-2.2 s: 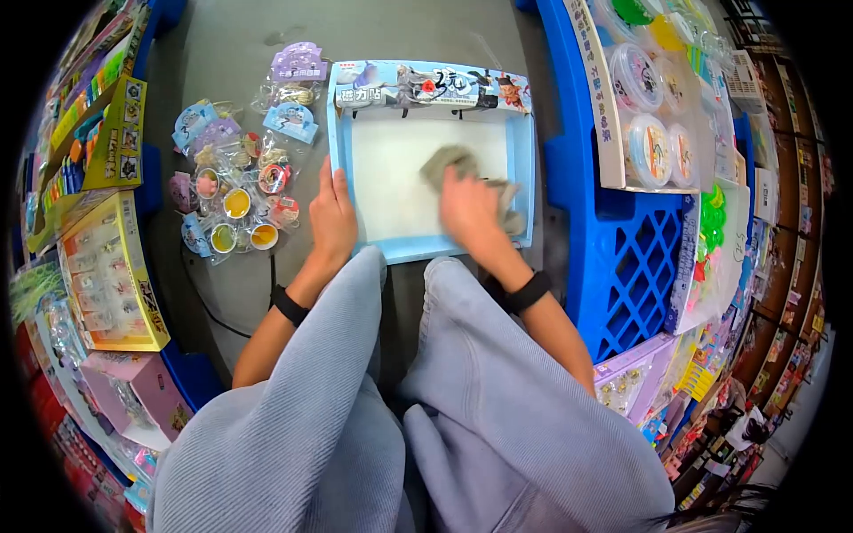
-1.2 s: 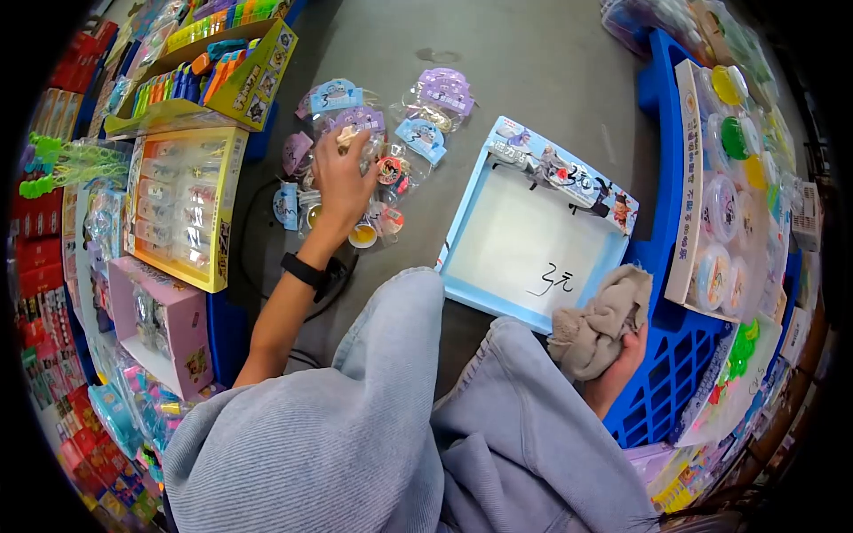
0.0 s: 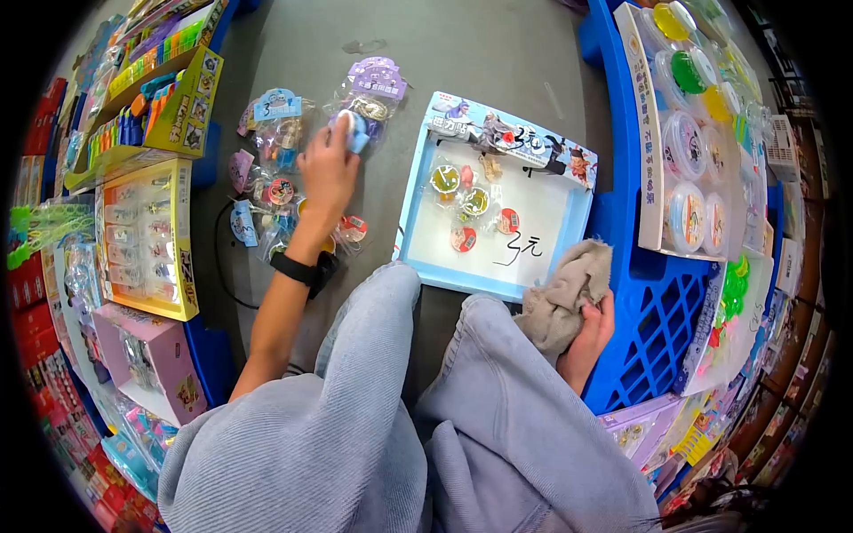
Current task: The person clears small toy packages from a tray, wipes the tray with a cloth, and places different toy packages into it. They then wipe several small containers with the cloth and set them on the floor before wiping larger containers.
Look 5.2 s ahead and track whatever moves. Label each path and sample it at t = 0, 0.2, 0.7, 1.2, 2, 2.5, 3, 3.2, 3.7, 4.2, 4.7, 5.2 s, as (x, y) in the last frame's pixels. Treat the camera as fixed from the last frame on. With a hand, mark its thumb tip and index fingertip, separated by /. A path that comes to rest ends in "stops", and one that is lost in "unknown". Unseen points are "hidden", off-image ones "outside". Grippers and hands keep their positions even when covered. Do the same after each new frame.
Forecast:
grey-beige cloth: (565, 300) (631, 333) (663, 335) stops
green cup toy packet: (475, 201) (475, 201) (475, 201) (467, 195) (445, 153) stops
orange cup toy packet: (308, 209) (308, 209) (308, 209) (308, 209) (308, 209) (308, 209) (308, 209) (308, 209) (308, 209) (250, 212) (276, 289) (284, 277)
orange cup toy packet: (324, 245) (324, 245) (324, 245) (324, 245) (324, 245) (324, 245) (324, 245) (324, 245) (324, 245) (319, 244) (332, 233) (417, 256)
toy packets with blue and purple headers: (349, 136) (316, 149) (362, 226) (397, 272) (405, 269) (396, 268) (400, 265) (454, 236) (551, 200) stops
left hand: (350, 151)/(348, 110) (303, 147)/(299, 122) (353, 204)/(362, 173) (385, 257)/(410, 231) (393, 257)/(417, 232) (385, 255)/(403, 231) (383, 260)/(395, 225) (440, 231)/(443, 189) (306, 200)/(291, 187) (254, 211)/(244, 209) (273, 287)/(276, 276) (286, 278)/(279, 265)
right hand: (584, 300)/(588, 273) (658, 346)/(663, 318) (703, 330)/(724, 334) (448, 204)/(490, 176) (435, 168)/(442, 153) (482, 188)/(496, 166) (419, 268)/(424, 219) (461, 259)/(469, 220) (543, 212)/(575, 197) (332, 243)/(343, 221) (339, 235)/(346, 218) (424, 263)/(426, 226)

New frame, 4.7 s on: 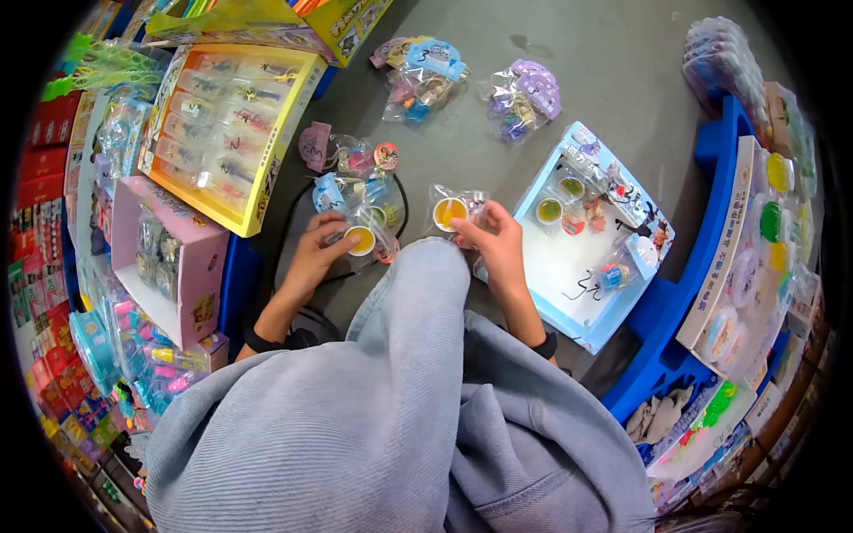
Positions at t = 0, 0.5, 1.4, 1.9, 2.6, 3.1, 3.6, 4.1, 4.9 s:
green cup toy packet: (375, 217) (374, 219) (555, 216) (540, 233) stops
orange cup toy packet: (360, 241) (373, 232) (556, 228) (536, 249) stops
orange cup toy packet: (450, 213) (532, 276) (525, 284) (527, 273) stops
toy packet with blue header: (339, 195) (339, 195) (339, 195) (339, 195) (339, 195) (339, 195) (339, 195) (339, 195) (631, 283)
toy packet with pink header: (331, 151) (331, 151) (331, 151) (331, 151) (331, 151) (331, 151) (331, 151) (319, 154) (597, 274)
left hand: (353, 236)/(355, 224) (373, 234)/(369, 216) (556, 229)/(560, 210) (540, 227)/(549, 212) (543, 201)/(549, 200) (356, 228)/(356, 218) (354, 199)/(322, 133) (312, 153)/(306, 143) (628, 268)/(625, 258)
right hand: (455, 218)/(463, 203) (531, 283)/(544, 250) (532, 293)/(539, 281) (540, 281)/(560, 261) (535, 270)/(551, 246) (539, 277)/(562, 242) (546, 286)/(575, 254) (386, 196)/(379, 167) (605, 299)/(604, 291)

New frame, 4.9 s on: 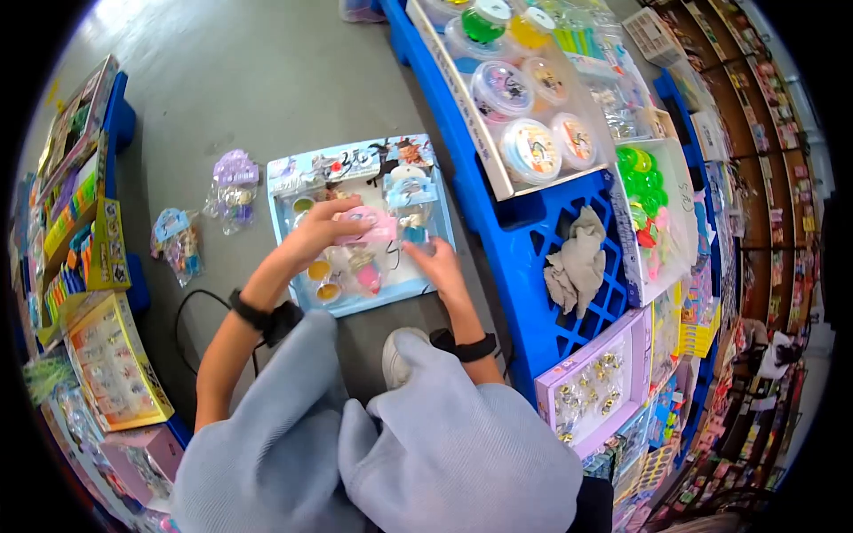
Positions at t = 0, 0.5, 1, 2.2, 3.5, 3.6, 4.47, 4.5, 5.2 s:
toy packet with blue header: (412, 211) (410, 193) (390, 184) stops
toy packet with pink header: (359, 243) (374, 210) (381, 222) (400, 208) stops
toy packet with purple header: (233, 189) (233, 189) (233, 189) (238, 182) (393, 248) (405, 247) stops
toy packet with blue header: (176, 243) (176, 243) (176, 243) (172, 240) (158, 252) (154, 261) (322, 237) (312, 227) (359, 224)
toy packet with pink header: hidden hidden hidden hidden hidden hidden (460, 221) (468, 214) (431, 166)
left hand: (365, 216)/(366, 208) (372, 203)/(376, 197) (366, 228)/(364, 208) (189, 251)/(168, 261) (161, 253)/(157, 252) (159, 265)/(156, 267) (321, 245)/(312, 261) (314, 236)/(304, 254) (354, 222)/(358, 204)
right hand: (404, 244)/(412, 236) (386, 208)/(409, 182) (407, 212)/(416, 199) (233, 209)/(267, 178) (390, 271)/(398, 253) (404, 266)/(422, 249) (454, 237)/(454, 224) (464, 228)/(466, 216) (431, 180)/(444, 178)

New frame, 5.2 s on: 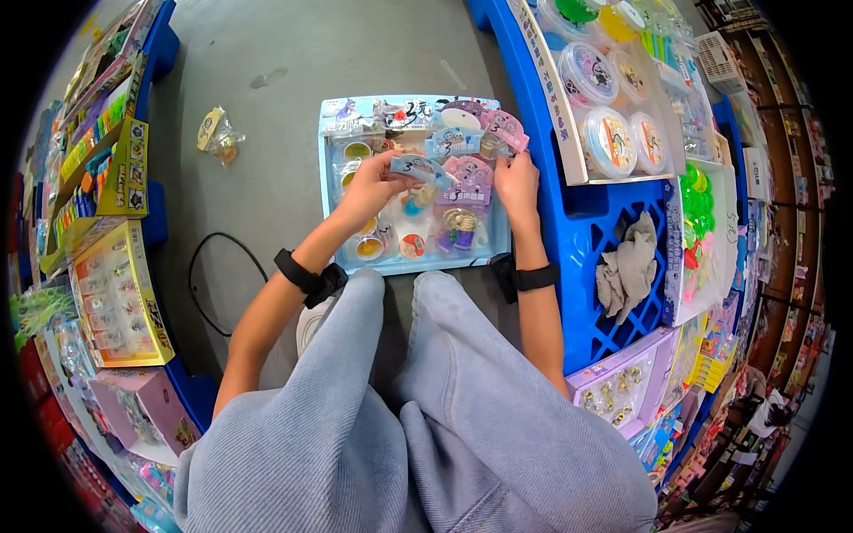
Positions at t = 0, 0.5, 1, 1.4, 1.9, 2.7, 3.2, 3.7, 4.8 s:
light blue cardboard display tray: (414, 187) (414, 187) (414, 187) (414, 187) (414, 187) (414, 187) (416, 185) (395, 185) (434, 171)
grey-beige cloth: (626, 268) (626, 268) (626, 268) (626, 268) (626, 268) (628, 259) (521, 279) (502, 305) (541, 403)
toy packet with blue header: (420, 180) (405, 147) (403, 136) stops
toy packet with pink header: (501, 136) (505, 145) (506, 146) (511, 130) (414, 248) (628, 291) stops
toy packet with yellow header: (219, 136) (219, 136) (217, 128) (220, 120) (424, 175) (661, 288) stops
left hand: (413, 178)/(420, 159) (389, 144)/(379, 125) (230, 130)/(203, 128) (234, 137)/(222, 116) (416, 196)/(407, 164) (312, 222)/(300, 219) (334, 227)/(325, 226) (299, 209)/(306, 185) (243, 142)/(274, 92)
right hand: (499, 149)/(511, 151) (506, 160)/(517, 169) (520, 195)/(534, 178) (536, 123)/(536, 114) (446, 221)/(439, 207) (616, 246)/(650, 246) (496, 318)/(516, 297) (509, 317)/(528, 298) (548, 428)/(546, 385)

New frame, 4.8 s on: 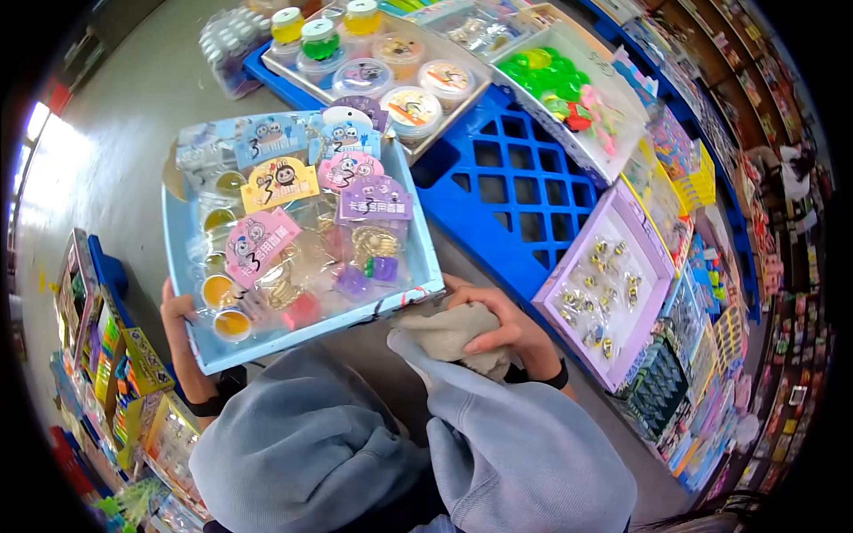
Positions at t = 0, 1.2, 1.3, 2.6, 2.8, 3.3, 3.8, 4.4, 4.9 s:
light blue cardboard display tray: (301, 240) (492, 209) (485, 205) (518, 173) stops
grey-beige cloth: (456, 336) (529, 348) (513, 341) (314, 240) (219, 258) (148, 360) (160, 158) (266, 78) (222, 70)
green jar with white lid: (319, 40) (319, 40) (319, 40) (319, 40) (319, 40) (319, 40) outside (286, 86) (241, 99)
left hand: (193, 300)/(191, 263) (426, 165)/(426, 168) (395, 185)/(401, 189) (270, 237)/(314, 208) (202, 262)/(221, 241) (139, 366)/(150, 350) (122, 156)/(155, 130) (265, 80)/(272, 77) (225, 90)/(220, 76)
right hand: (469, 351)/(450, 321) (536, 356)/(543, 340) (523, 347)/(530, 329) (323, 270)/(329, 196) (233, 296)/(198, 251) (346, 53)/(338, 36) outside (275, 96)/(285, 52) (237, 104)/(228, 75)

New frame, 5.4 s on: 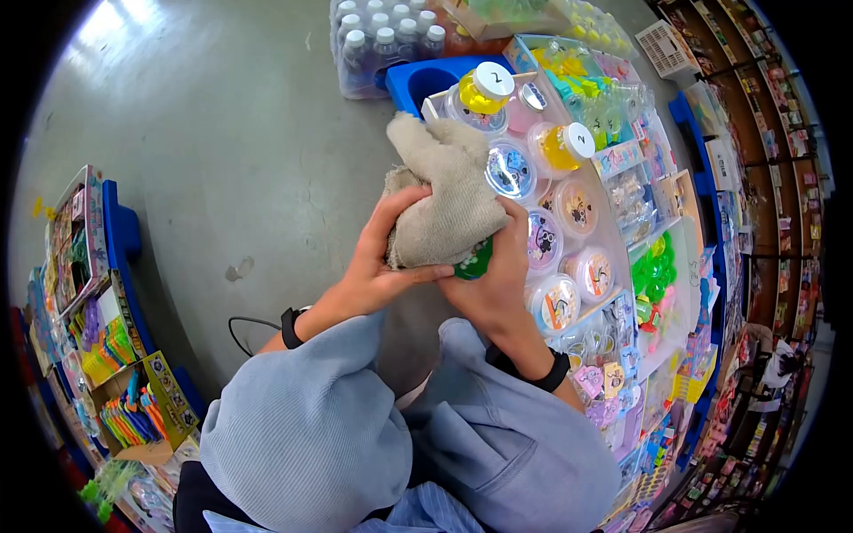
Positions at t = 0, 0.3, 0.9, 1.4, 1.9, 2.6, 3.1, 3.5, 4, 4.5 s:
grey-beige cloth: (443, 193) (380, 184) (326, 206) (582, 193) (460, 198) (507, 217) (600, 246) (644, 274) (555, 195) (486, 212)
green jar with white lid: (469, 257) (381, 266) (409, 242) (409, 242) (409, 242) (409, 242) (409, 242) (409, 242) hidden hidden
yellow jar with white lid: (485, 89) (485, 89) (485, 89) (486, 88) (450, 166) (365, 197) (369, 203) stops
yellow jar with white lid: (566, 147) (566, 147) (566, 147) (566, 147) (566, 147) (566, 147) (566, 147) (573, 147) (517, 164) (432, 195)
left hand: (442, 271)/(426, 190) (379, 213)/(371, 181) (275, 202)/(309, 172) (494, 104)/(472, 51) (457, 193)/(447, 150) (401, 201)/(366, 156) (370, 212)/(336, 174) (574, 168)/(574, 113) (540, 236)/(563, 171) (392, 159)/(452, 163)
right hand: (433, 251)/(472, 194) (363, 287)/(392, 222) (384, 249)/(411, 200) (615, 215)/(591, 179) (457, 236)/(478, 188) (498, 240)/(520, 196) (619, 259)/(624, 231) (642, 297)/(665, 278) (520, 249)/(561, 200) (435, 247)/(471, 200)

